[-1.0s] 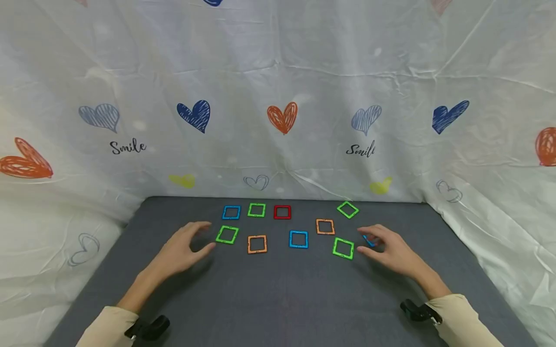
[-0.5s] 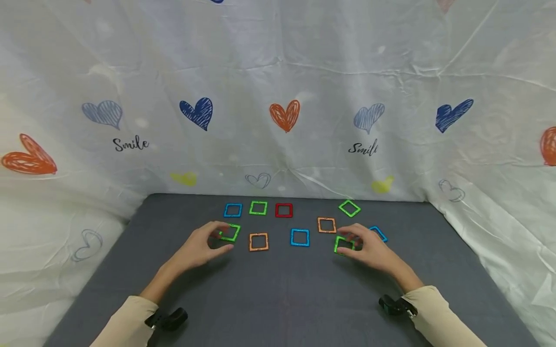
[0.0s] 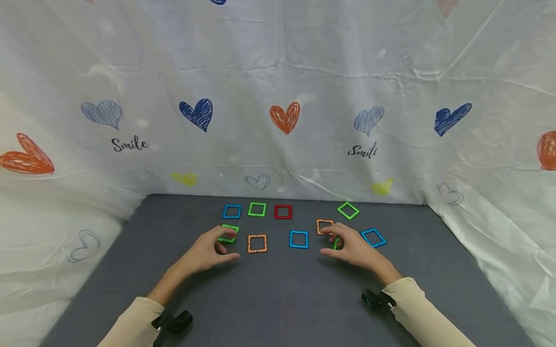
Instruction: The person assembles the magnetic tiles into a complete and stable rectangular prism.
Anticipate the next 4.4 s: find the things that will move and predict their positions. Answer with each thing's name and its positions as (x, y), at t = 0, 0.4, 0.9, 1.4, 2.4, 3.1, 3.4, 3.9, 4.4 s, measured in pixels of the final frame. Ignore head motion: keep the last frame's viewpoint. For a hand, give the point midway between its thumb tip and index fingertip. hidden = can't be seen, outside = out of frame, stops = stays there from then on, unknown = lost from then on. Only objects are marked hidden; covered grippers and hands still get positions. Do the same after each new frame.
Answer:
blue square magnetic tile: (299, 239) (299, 239) (299, 239) (299, 239) (298, 241) (295, 241) (292, 243) (287, 244) (287, 245)
left hand: (236, 245) (242, 245) (247, 245) (251, 245) (254, 247) (258, 246) (260, 246) stops
right hand: (319, 243) (312, 241) (305, 241) (301, 241) (300, 242) (297, 243) (293, 244) (288, 245) (288, 245)

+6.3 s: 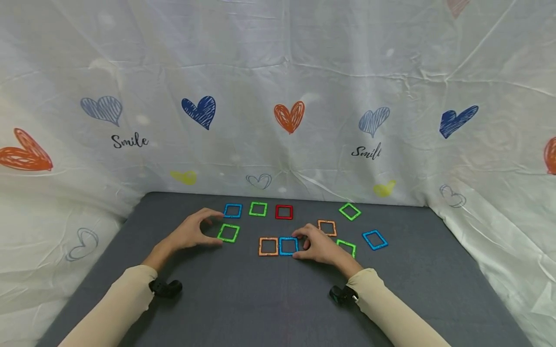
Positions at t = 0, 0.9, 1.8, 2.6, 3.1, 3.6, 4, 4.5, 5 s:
green square magnetic tile: (228, 233) (228, 233) (223, 233) (220, 232) (229, 233) (236, 233) (239, 236) (241, 240) (245, 241)
left hand: (221, 230) (226, 233) (222, 234) (218, 234) (226, 235) (234, 235) (237, 237) (240, 240) (244, 240)

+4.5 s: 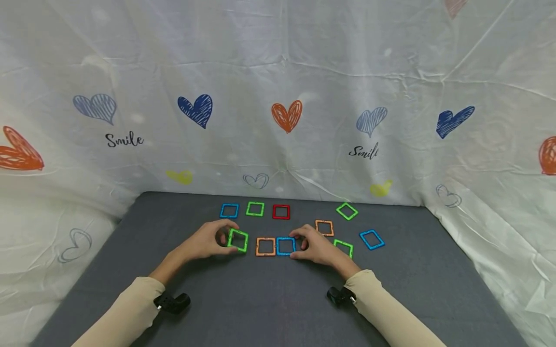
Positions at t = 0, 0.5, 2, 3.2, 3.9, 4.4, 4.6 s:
green square magnetic tile: (238, 240) (242, 241) (250, 240) (252, 238) stops
left hand: (237, 241) (241, 241) (251, 238) (252, 235) stops
right hand: (288, 247) (288, 247) (287, 246) (304, 238) (349, 243) (352, 252) (351, 254)

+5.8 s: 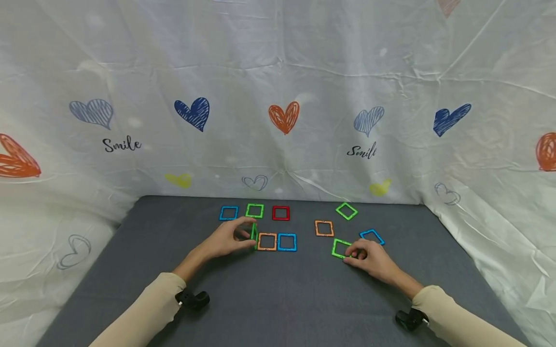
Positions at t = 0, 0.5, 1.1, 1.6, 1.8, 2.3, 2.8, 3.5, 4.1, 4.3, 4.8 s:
green square magnetic tile: (342, 249) (344, 249) (347, 248) (344, 241) (335, 238) (314, 234) (300, 244) (288, 244) (283, 245) (281, 245) (270, 246)
right hand: (343, 260) (344, 260) (350, 256) (347, 247) (341, 244) (318, 238) (305, 240) (296, 243) (289, 243) (286, 242) (274, 243)

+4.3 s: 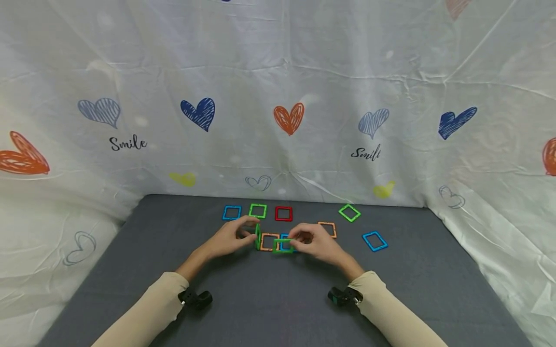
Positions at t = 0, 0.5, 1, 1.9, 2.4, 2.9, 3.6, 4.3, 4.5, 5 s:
green square magnetic tile: (284, 246) (273, 247) (270, 246) stops
right hand: (289, 242) (277, 243) (273, 243) (271, 244) (270, 245) (271, 245) (283, 242) (317, 242) (327, 242) (350, 243)

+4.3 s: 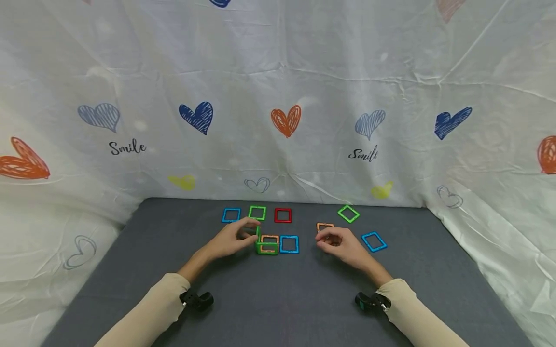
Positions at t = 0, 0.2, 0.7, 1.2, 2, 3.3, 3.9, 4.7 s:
right hand: (315, 243) (326, 243) (348, 244) (359, 244) (373, 248) (372, 251) (372, 251) (368, 240)

